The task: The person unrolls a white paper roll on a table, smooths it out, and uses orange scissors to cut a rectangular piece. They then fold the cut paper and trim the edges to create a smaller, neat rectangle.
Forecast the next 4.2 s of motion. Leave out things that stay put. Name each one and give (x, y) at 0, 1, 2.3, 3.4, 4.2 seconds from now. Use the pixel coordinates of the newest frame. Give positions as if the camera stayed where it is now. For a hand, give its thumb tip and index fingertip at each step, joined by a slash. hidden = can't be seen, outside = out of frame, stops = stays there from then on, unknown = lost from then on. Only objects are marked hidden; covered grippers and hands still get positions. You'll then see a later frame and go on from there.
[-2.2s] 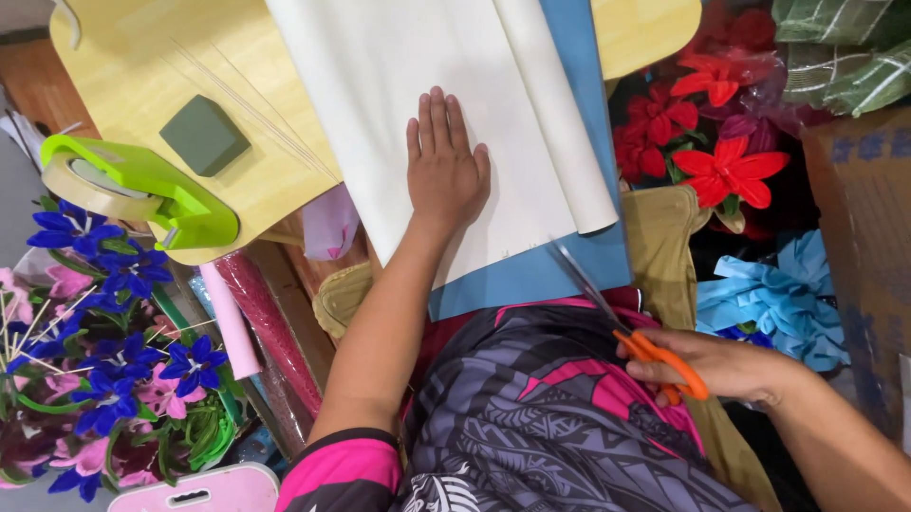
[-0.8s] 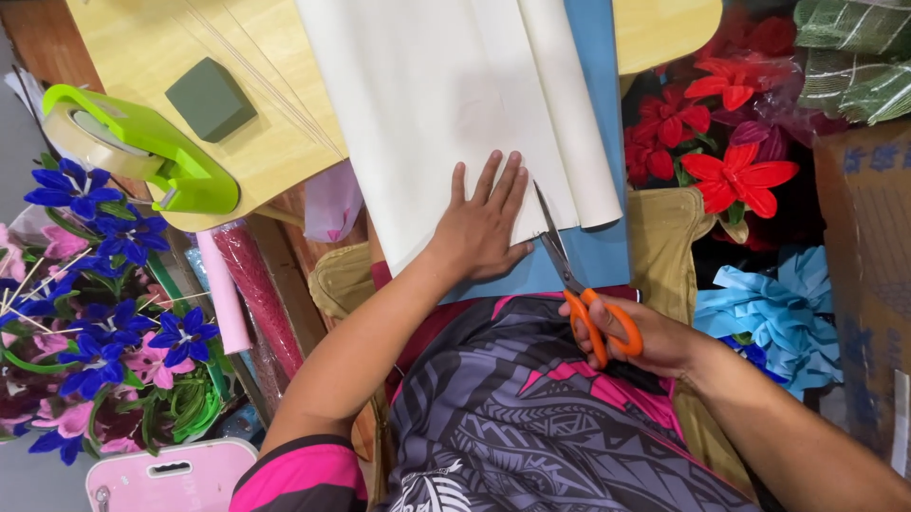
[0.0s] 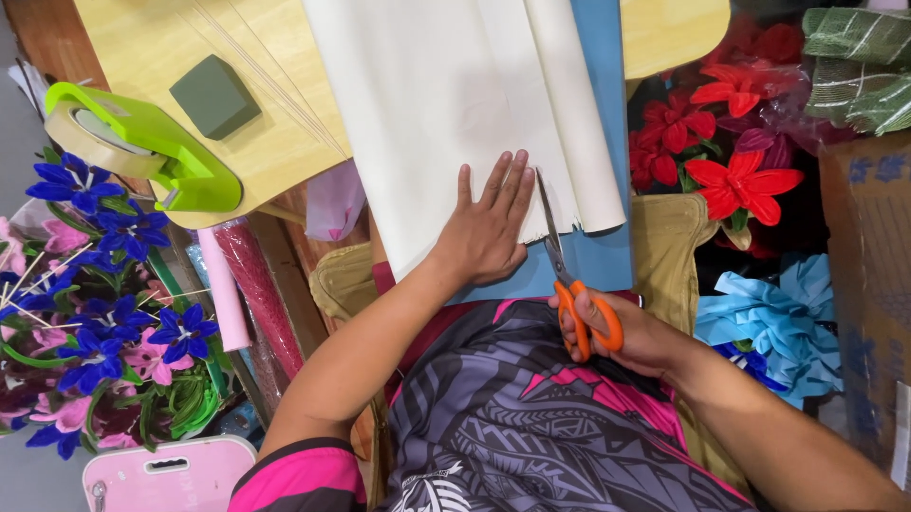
orange-handled scissors: (567, 282) (550, 256) (546, 224) (544, 186) (532, 156)
right hand: (579, 288)/(565, 327) (547, 266)/(540, 287) (537, 232)/(538, 262) (535, 196)/(540, 227) (525, 158)/(537, 202)

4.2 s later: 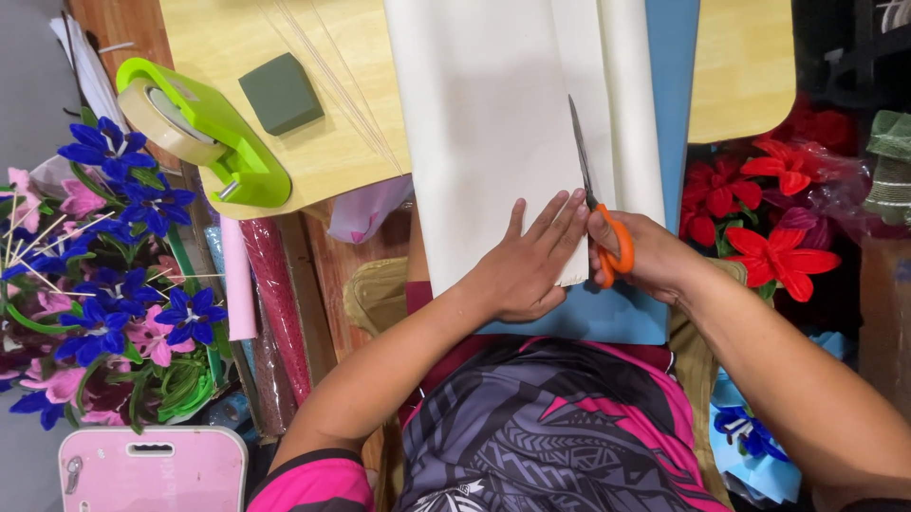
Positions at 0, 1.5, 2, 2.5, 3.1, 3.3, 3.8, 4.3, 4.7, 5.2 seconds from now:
orange-handled scissors: (594, 208) (582, 99) (577, 67) (569, 41) (567, 1) (566, 1) outside outside outside (716, 24)
right hand: (589, 209)/(587, 251) (558, 97)/(573, 148) (544, 58)/(567, 114) (535, 30)/(560, 86) outside/(547, 44) outside/(548, 43) outside/(548, 39) outside/(557, 3) (691, 59)/(749, 39) (671, 77)/(700, 56)

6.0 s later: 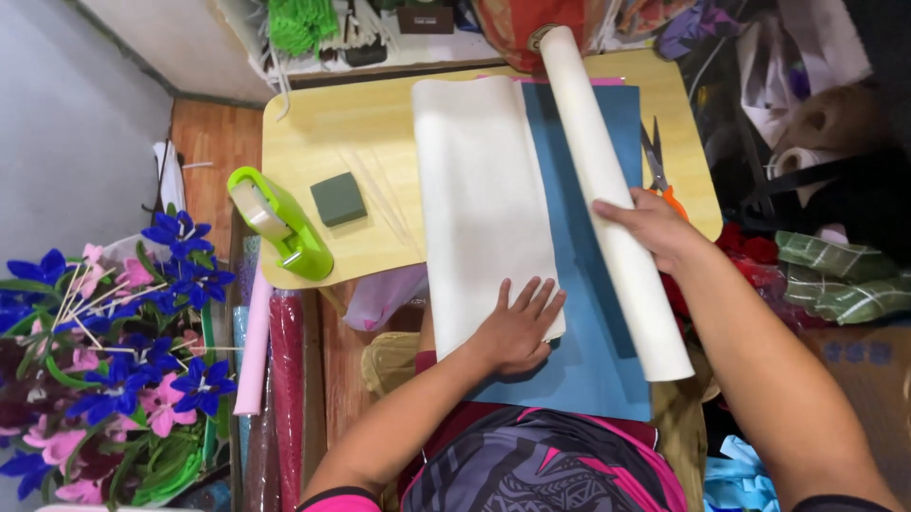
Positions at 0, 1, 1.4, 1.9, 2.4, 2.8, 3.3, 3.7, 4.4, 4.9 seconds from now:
white paper roll: (612, 203) (493, 198) (448, 191) (180, 305) (251, 321) (266, 375) stops
folded white paper sheet: (487, 213) (487, 213) (487, 213) (445, 206) (475, 187) (481, 197) (492, 202) (492, 203) (451, 193) (533, 190)
left hand: (543, 345)/(563, 295) (516, 319)/(513, 320) (467, 261)/(434, 219) (237, 355)/(186, 344) (280, 382)/(241, 380) (434, 298)/(427, 275) (484, 215)/(467, 189) (481, 207)/(467, 187) (460, 161)/(446, 140) (543, 175)/(527, 156)
right hand: (594, 205)/(607, 203) (484, 200)/(498, 197) (434, 215)/(465, 195) (389, 249)/(396, 224) (478, 244)/(497, 211) (498, 254)/(526, 216) (519, 238)/(561, 198) (520, 207)/(545, 201) (497, 200)/(521, 169) (562, 195)/(572, 176)

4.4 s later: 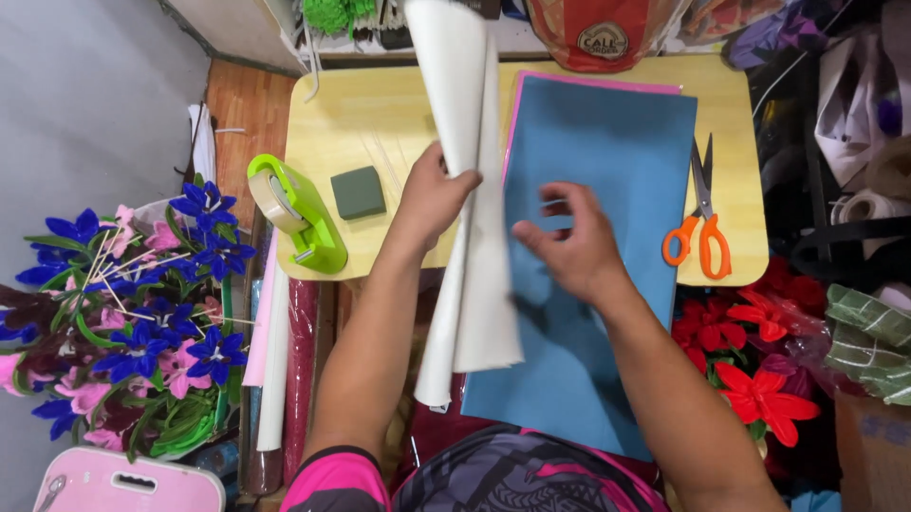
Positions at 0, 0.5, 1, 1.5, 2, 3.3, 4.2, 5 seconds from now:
orange-handled scissors: (703, 213) (703, 213) (703, 213) (703, 213) (703, 213) (703, 213) (675, 391) (650, 477)
folded white paper sheet: (467, 206) (557, 211) (563, 226) stops
left hand: (480, 175)/(468, 149) (567, 202)/(553, 176) (514, 216)/(502, 187) (595, 206)/(599, 183) (649, 126)/(637, 107) (635, 321)/(635, 274) (637, 335)/(638, 278) (637, 332)/(637, 278)
right hand: (514, 225)/(545, 190) (587, 218)/(601, 196) (602, 237)/(635, 214) (577, 252)/(610, 207) (566, 234)/(611, 206) (606, 212)/(620, 195) (683, 437)/(674, 403) outside

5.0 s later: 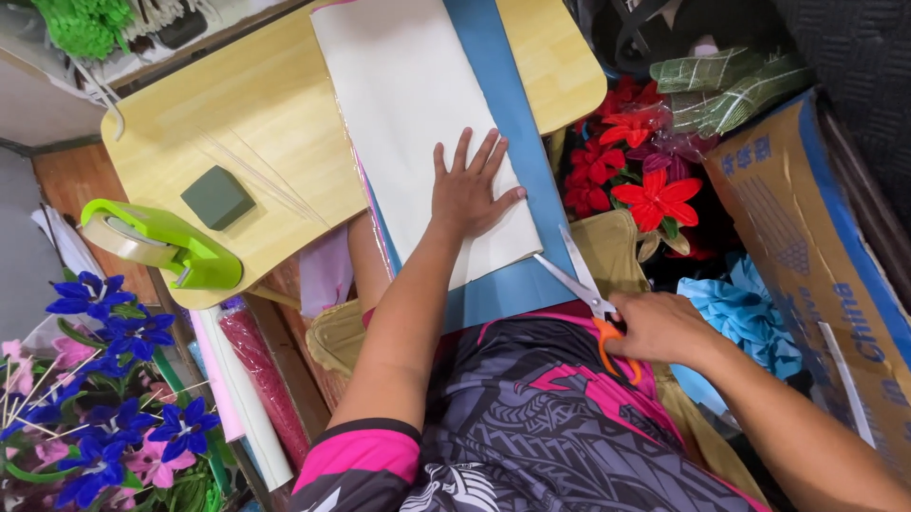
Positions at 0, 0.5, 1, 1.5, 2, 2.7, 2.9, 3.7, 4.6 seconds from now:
orange-handled scissors: (598, 306) (566, 292) (548, 276) (553, 279) (556, 264) (547, 248) (549, 241) (535, 211) (518, 173)
left hand: (523, 187)/(505, 143) (522, 186)/(506, 145) (517, 183)/(503, 146) (517, 182)/(503, 145) (509, 178)/(501, 142) (500, 173)/(493, 138) (495, 168)/(489, 137) (486, 159)/(485, 132) (484, 159)/(482, 131)
right hand: (603, 347)/(624, 328) (557, 331)/(586, 319) (531, 312)/(563, 302) (545, 318)/(566, 308) (539, 306)/(574, 291) (541, 281)/(562, 269) (537, 279)/(565, 266) (541, 235)/(548, 232) (526, 192)/(528, 193)

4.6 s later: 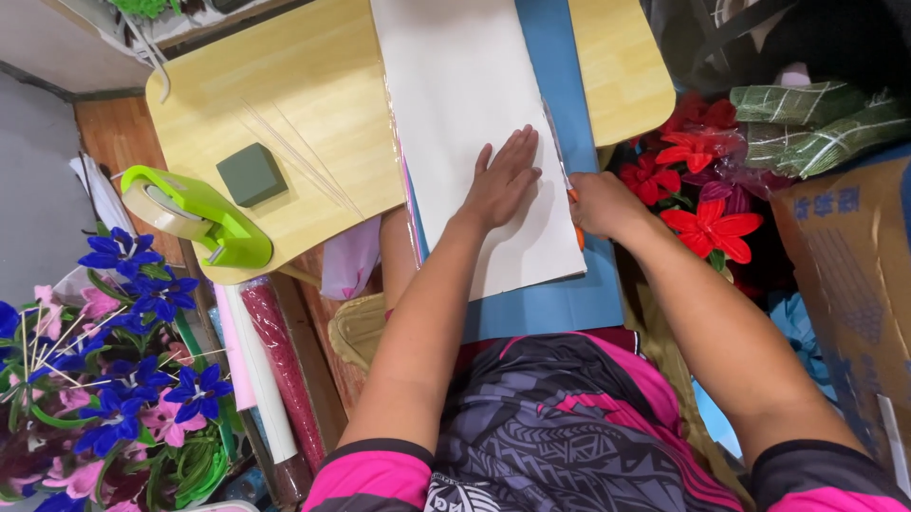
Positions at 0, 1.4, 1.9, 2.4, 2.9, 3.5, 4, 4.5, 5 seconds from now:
orange-handled scissors: (568, 185) (555, 133) (548, 107) (544, 93) (537, 64) (534, 53) (523, 17) (531, 41) (591, 73)
left hand: (535, 167)/(537, 136) (519, 102)/(512, 72) (521, 101)/(511, 71) (521, 100)/(511, 71) (521, 98)/(511, 70) (524, 94)/(511, 68) (524, 94)/(511, 68) (529, 84)/(500, 60) (485, 84)/(456, 53)
right hand: (575, 207)/(576, 208) (564, 163)/(563, 164) (550, 144)/(562, 140) (551, 123)/(554, 120) (539, 103)/(551, 97) (535, 90)/(546, 79) (527, 52)/(538, 47) (534, 69)/(539, 57) (585, 115)/(603, 96)

